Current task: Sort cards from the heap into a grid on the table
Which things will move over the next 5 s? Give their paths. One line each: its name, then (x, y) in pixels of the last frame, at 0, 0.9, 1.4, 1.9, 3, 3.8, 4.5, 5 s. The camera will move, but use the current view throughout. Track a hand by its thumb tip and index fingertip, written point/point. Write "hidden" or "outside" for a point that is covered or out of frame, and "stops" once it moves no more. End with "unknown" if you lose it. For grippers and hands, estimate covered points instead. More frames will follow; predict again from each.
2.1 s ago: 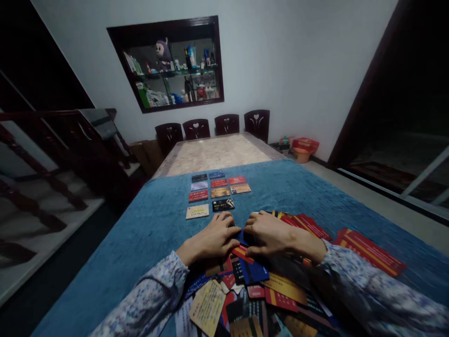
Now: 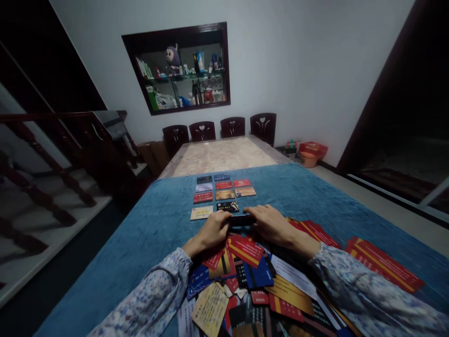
blue card stack: (241, 221) (238, 215) (241, 213) (243, 214) (226, 172) (221, 172) stops
left hand: (227, 223)/(234, 222) (225, 218)/(233, 208) (228, 220)/(234, 207) (230, 221)/(237, 204) (220, 182)/(223, 174) (217, 179)/(217, 175) (218, 181)/(218, 179) (217, 182)/(218, 180)
right hand: (258, 223)/(244, 214) (252, 214)/(245, 209) (254, 215)/(245, 209) (254, 218)/(246, 208) (236, 179)/(233, 173) (229, 178)/(226, 175) stops

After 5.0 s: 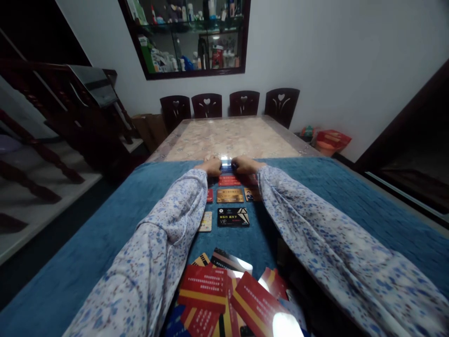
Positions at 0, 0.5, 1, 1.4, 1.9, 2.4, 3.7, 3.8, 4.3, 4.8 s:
gold card stack: hidden hidden hidden hidden hidden (317, 266) (278, 245) (275, 242) (266, 240) (266, 238)
left hand: (219, 173)/(221, 171) (218, 174)/(220, 172) (220, 170)/(224, 165) (237, 189)/(243, 182) (280, 234)/(291, 226) (300, 266)/(311, 259) (284, 262)/(279, 241) (276, 259)/(274, 239) (258, 255)/(267, 239) (272, 274)/(260, 253)
right hand: (237, 171)/(231, 168) (237, 172)/(230, 168) (243, 168)/(236, 159) (265, 177)/(255, 176) (307, 214)/(296, 215) (317, 258)/(302, 243) (275, 226)/(271, 225) (272, 225)/(269, 226) (267, 235)/(262, 229) (268, 238)/(267, 237)

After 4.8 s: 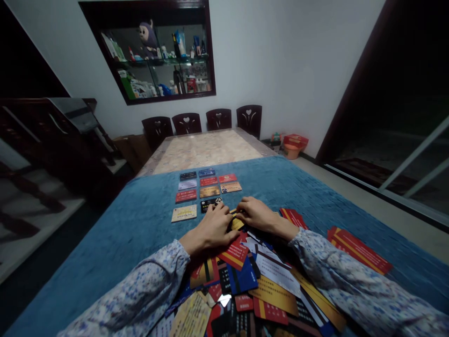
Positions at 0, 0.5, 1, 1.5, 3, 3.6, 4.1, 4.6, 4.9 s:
gold card stack: (234, 213) (236, 215) (233, 213) (234, 209) (224, 212) (224, 213) (224, 210) (224, 207) (221, 203)
left hand: (239, 234)/(232, 225) (231, 225)/(227, 229) (222, 215)/(227, 220) (222, 215)/(227, 220) (214, 216)/(224, 210) (213, 217)/(221, 213) (212, 212)/(217, 209) (211, 210)/(216, 206) (213, 210)/(217, 201)
right hand: (238, 215)/(238, 215) (242, 225)/(237, 218) (244, 213)/(239, 214) (246, 210)/(243, 210) (233, 210)/(226, 206) (237, 211)/(230, 208) (237, 214)/(229, 203) (236, 207)/(228, 201) (236, 206)/(229, 199)

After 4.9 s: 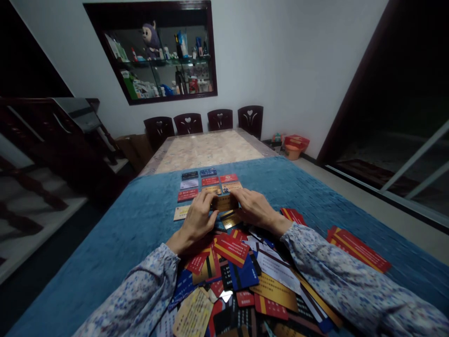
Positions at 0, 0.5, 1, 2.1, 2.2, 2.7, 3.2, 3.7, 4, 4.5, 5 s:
gold card stack: (223, 202) (218, 191) (210, 185) (209, 191) stops
left hand: (215, 209)/(219, 200) (209, 201)/(215, 186) (203, 193)/(206, 184) (204, 198)/(205, 195) (204, 198)/(206, 195) (203, 197)/(206, 193) (203, 197)/(205, 195) (204, 194)/(207, 191) (214, 197)/(220, 190) (253, 220)/(265, 212) (254, 226)/(276, 222)
right hand: (237, 205)/(231, 198) (229, 198)/(224, 186) (220, 191)/(218, 183) (221, 196)/(220, 192) (221, 196)/(220, 192) (220, 196)/(219, 192) (223, 193)/(221, 187) (251, 194)/(247, 191) (267, 203)/(263, 201) (280, 220)/(278, 217) (276, 233)/(270, 224)

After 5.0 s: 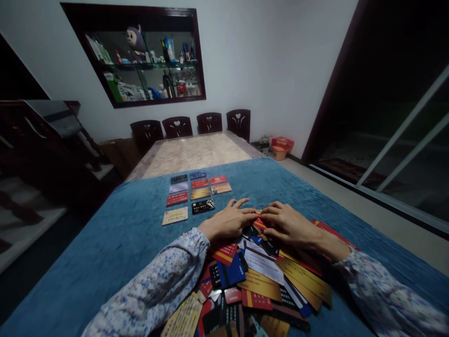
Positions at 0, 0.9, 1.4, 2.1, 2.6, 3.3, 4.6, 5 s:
red card stack: (259, 224) (254, 222) (255, 224) (251, 226) (249, 215) (248, 213) (249, 204) (234, 195)
left hand: (243, 226)/(263, 220) (244, 234)/(255, 231) (244, 234)/(246, 237) (240, 230)/(244, 235) (237, 220)/(246, 219) (233, 216)/(246, 210) (233, 209)/(243, 192) (221, 203)/(229, 187)
right hand: (262, 231)/(257, 222) (262, 230)/(257, 229) (268, 232)/(261, 228) (263, 226)/(258, 230) (263, 216)/(255, 214) (260, 215)/(250, 209) (259, 208)/(250, 196) (244, 200)/(235, 189)

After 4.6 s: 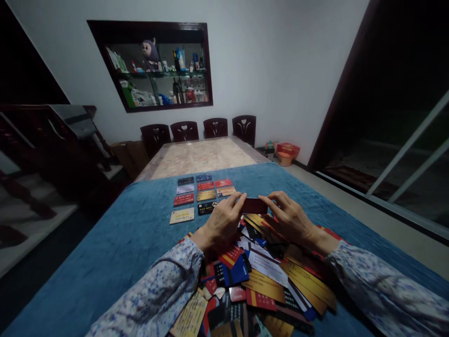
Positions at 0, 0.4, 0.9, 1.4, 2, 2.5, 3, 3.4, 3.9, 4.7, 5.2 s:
red card stack: (254, 206) (239, 195) (212, 184) (204, 181) (204, 184) stops
left hand: (238, 211)/(249, 194) (227, 204)/(235, 189) (206, 193)/(210, 180) (200, 189)/(201, 182) (200, 191)/(201, 189) (200, 192)/(201, 190) (199, 192)/(201, 191) (199, 188)/(202, 188) (204, 188)/(209, 185) (222, 213)/(227, 208) (240, 228)/(255, 219)
right hand: (264, 210)/(256, 198) (249, 202)/(241, 191) (223, 190)/(220, 184) (214, 185)/(212, 182) (214, 189)/(211, 186) (213, 189)/(211, 187) (214, 189)/(212, 187) (212, 188)/(212, 184) (229, 182)/(226, 181) (238, 208)/(234, 206) (255, 218)/(255, 219)

